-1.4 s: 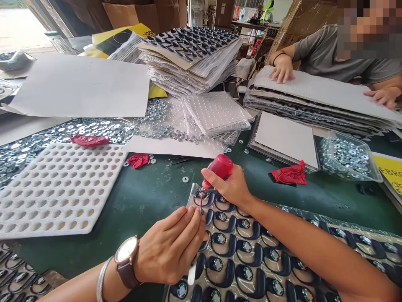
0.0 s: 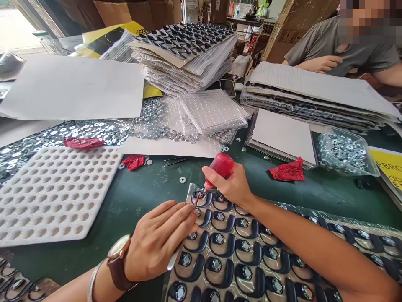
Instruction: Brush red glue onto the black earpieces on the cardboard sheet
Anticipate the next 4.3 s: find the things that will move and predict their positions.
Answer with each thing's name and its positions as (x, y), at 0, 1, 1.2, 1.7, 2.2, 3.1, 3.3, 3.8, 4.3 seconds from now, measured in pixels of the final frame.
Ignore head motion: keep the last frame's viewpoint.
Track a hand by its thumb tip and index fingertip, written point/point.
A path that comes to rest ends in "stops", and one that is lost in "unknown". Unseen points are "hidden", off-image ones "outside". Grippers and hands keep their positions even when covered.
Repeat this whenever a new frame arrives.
red glue squeeze bottle: (219, 169) (214, 172) (222, 176) (213, 190) (215, 188) (218, 184) (220, 185) (219, 186) (216, 190)
thin metal glue applicator with red tip: (183, 233) (167, 207) (170, 270) (183, 272) (181, 270) (177, 271) (176, 270) (171, 261) (161, 240)
left hand: (189, 227)/(199, 217) (175, 209)/(186, 207) (179, 252)/(189, 238) (188, 269)/(196, 248) (185, 270)/(196, 248) (185, 259)/(194, 244) (185, 257)/(194, 243) (179, 251)/(192, 240) (173, 232)/(186, 230)
right hand: (204, 168)/(212, 184) (196, 176)/(207, 186) (201, 179)/(210, 190) (194, 199)/(200, 199) unknown

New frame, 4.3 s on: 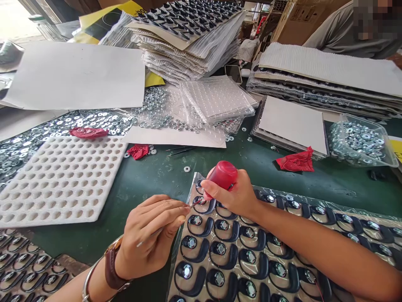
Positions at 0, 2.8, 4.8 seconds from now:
red glue squeeze bottle: (221, 178) (219, 200) (217, 218)
thin metal glue applicator with red tip: (166, 224) (159, 264) outside
left hand: (178, 217)/(191, 215) (173, 253)/(186, 248) outside/(181, 292)
right hand: (202, 183)/(210, 192) (197, 208)/(205, 213) (193, 229)/(201, 229)

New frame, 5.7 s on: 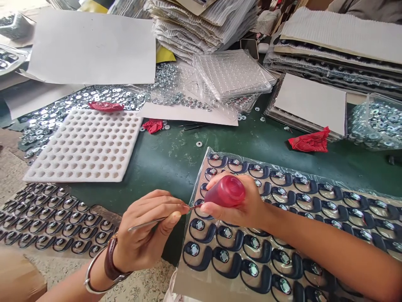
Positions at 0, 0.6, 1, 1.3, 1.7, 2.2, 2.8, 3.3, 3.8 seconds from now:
red glue squeeze bottle: (225, 192) (226, 190) (225, 190) (227, 210) (222, 213) (226, 208) (228, 209) (225, 212) (229, 226)
thin metal glue applicator with red tip: (163, 218) (147, 282) (154, 289) (168, 291) (169, 291) (169, 289) (169, 286) (154, 271) (150, 259)
left hand: (175, 214)/(188, 215) (161, 264)/(178, 251) (154, 280)/(177, 262) (164, 300)/(186, 270) (168, 300)/(189, 269) (166, 290)/(189, 268) (168, 288)/(186, 266) (168, 263)/(182, 256) (157, 257)/(173, 254)
right hand: (202, 210)/(212, 198) (203, 199)/(211, 196) (205, 196)/(212, 197) (200, 219)/(212, 213) (197, 228)/(213, 223) (201, 217)/(210, 209) (201, 220)/(210, 218) (201, 225)/(207, 216) (196, 255)/(210, 233)

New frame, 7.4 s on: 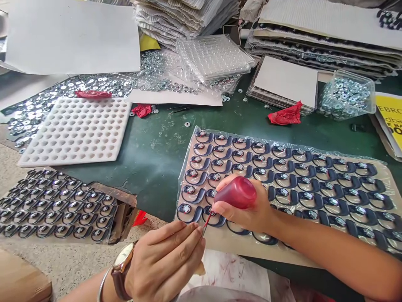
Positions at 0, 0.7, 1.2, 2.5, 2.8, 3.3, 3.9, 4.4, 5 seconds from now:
red glue squeeze bottle: (235, 194) (242, 188) (241, 188) (244, 172) (241, 173) (240, 173) (242, 170) (245, 170) (241, 177)
thin metal glue applicator with red tip: (191, 260) (192, 255) (192, 254) (194, 230) (201, 231) (202, 229) (200, 226) (195, 225) (184, 211)
left hand: (193, 265)/(204, 245) (194, 262)/(204, 242) (193, 262)/(204, 242) (193, 235)/(207, 221) (199, 237)/(209, 221) (200, 238)/(209, 222) (202, 230)/(208, 218) (189, 228)/(207, 217) (195, 208)/(207, 205)
right hand: (213, 206)/(224, 202) (219, 195)/(224, 194) (218, 196)/(224, 193) (221, 181)/(227, 177) (220, 182)/(230, 186) (220, 179)/(228, 179) (221, 175)/(226, 172) (224, 173)/(229, 179) (219, 189)/(228, 186)

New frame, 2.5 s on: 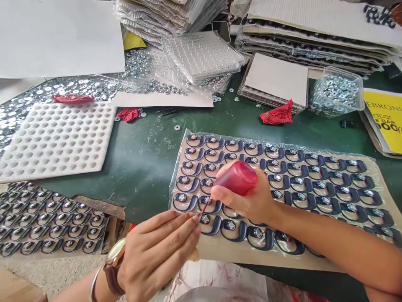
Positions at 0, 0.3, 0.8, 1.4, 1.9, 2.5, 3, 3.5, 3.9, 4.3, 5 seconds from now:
red glue squeeze bottle: (235, 180) (233, 180) (232, 181) (234, 177) (236, 177) (232, 185) (252, 160) (230, 160) (230, 162) (232, 158) (234, 158)
thin metal glue applicator with red tip: (184, 246) (193, 245) (193, 242) (192, 240) (186, 239) (173, 227) (178, 239) (193, 218) (193, 217) (192, 217) (189, 212)
left hand: (183, 251)/(199, 234) (191, 252)/(202, 232) (191, 253)/(202, 233) (193, 244)/(200, 230) (180, 243)/(199, 228) (184, 223)/(198, 218) (184, 235)/(202, 223) (200, 218)/(206, 205) (200, 217)/(206, 204) (198, 216)/(206, 204) (197, 211)/(206, 200)
right hand: (211, 191)/(218, 186) (211, 192)/(221, 195) (210, 188)/(219, 187) (212, 184)/(217, 180) (215, 182)/(220, 187) (209, 200)/(220, 195) (235, 167)/(235, 172) (213, 171)/(219, 167) (212, 171)/(218, 166) (213, 166)/(218, 165) (216, 163)/(221, 169)

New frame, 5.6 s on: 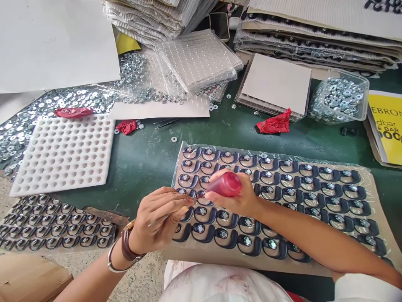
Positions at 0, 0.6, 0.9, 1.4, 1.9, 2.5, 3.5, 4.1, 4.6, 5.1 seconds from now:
red glue squeeze bottle: (224, 185) (231, 161) (226, 163) (226, 163) (226, 160) (229, 160) (232, 158) (234, 139) (224, 144) (227, 143)
thin metal glue applicator with red tip: (173, 211) (186, 216) (192, 213) (192, 212) (192, 211) (188, 205) (184, 197) (188, 193) (196, 191) (195, 189)
left hand: (183, 208)/(194, 208) (193, 214)/(202, 205) (197, 211)/(204, 201) (195, 211)/(204, 200) (194, 210)/(204, 200) (192, 202)/(204, 195) (189, 196)/(202, 190) (190, 192)/(203, 183) (199, 191)/(207, 181) (199, 188)/(207, 180)
right hand: (206, 196)/(212, 189) (213, 167)/(218, 166) (209, 171)/(215, 169) (209, 170)/(217, 167) (210, 166)/(214, 164) (213, 162)/(218, 172) (215, 161)/(219, 164) (214, 146)/(220, 152) (208, 148)/(212, 150) (210, 145)/(215, 150)

